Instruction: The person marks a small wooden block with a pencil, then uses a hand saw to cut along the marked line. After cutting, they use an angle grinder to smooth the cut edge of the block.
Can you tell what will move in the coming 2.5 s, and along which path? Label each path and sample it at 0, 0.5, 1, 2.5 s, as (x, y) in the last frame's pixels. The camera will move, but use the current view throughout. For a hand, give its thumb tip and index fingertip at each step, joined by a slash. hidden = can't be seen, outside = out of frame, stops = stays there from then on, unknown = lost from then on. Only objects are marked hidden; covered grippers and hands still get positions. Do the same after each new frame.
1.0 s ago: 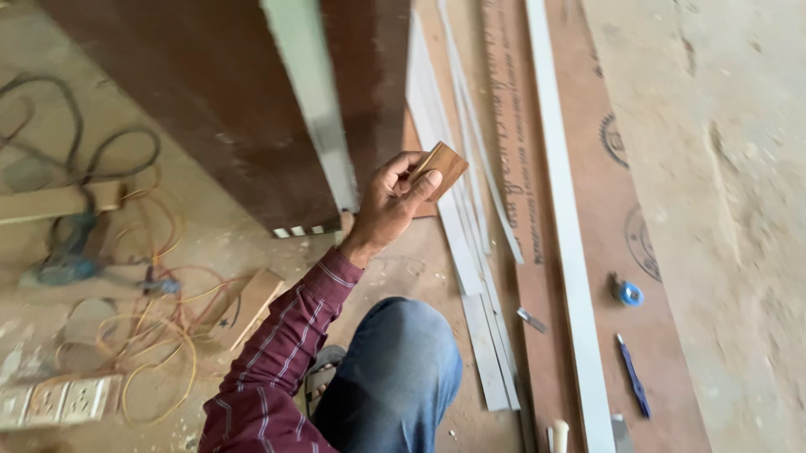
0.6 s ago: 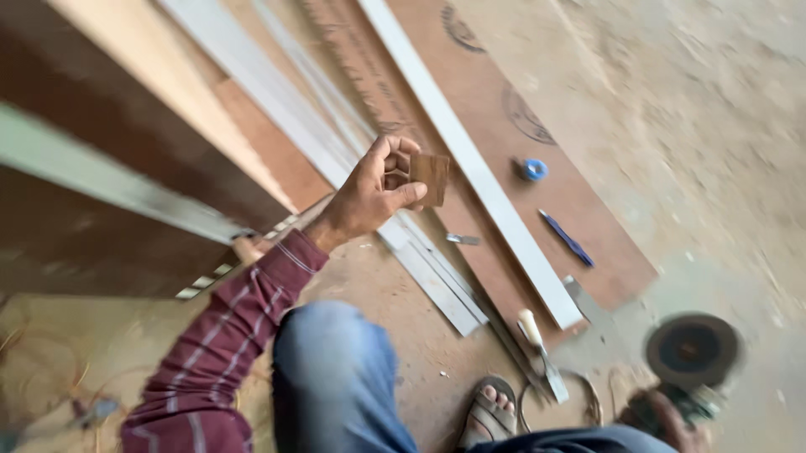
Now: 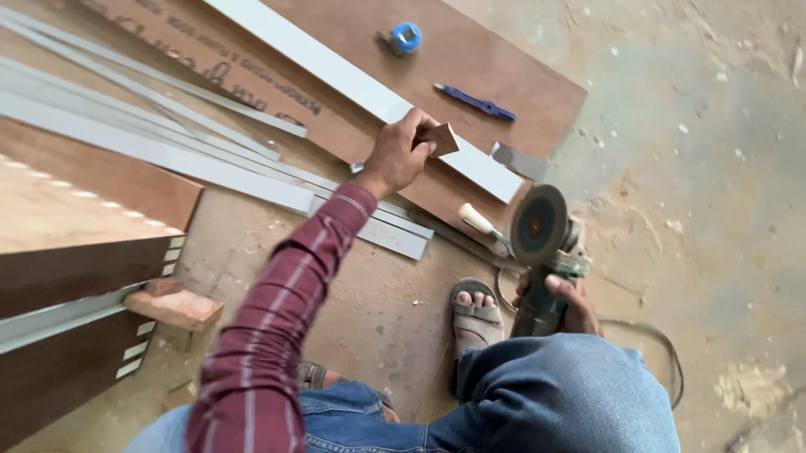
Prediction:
small brown wooden block: (440, 140) (498, 169) (530, 181) (522, 188)
green angle grinder: (548, 267) (568, 280) (552, 263) (545, 257)
left hand: (437, 140)/(436, 126) (495, 167)/(503, 153) (537, 173)/(545, 165) (516, 181)/(533, 172)
right hand: (550, 279)/(536, 257) (595, 288)/(552, 277) (578, 249)/(546, 252) (551, 238)/(537, 248)

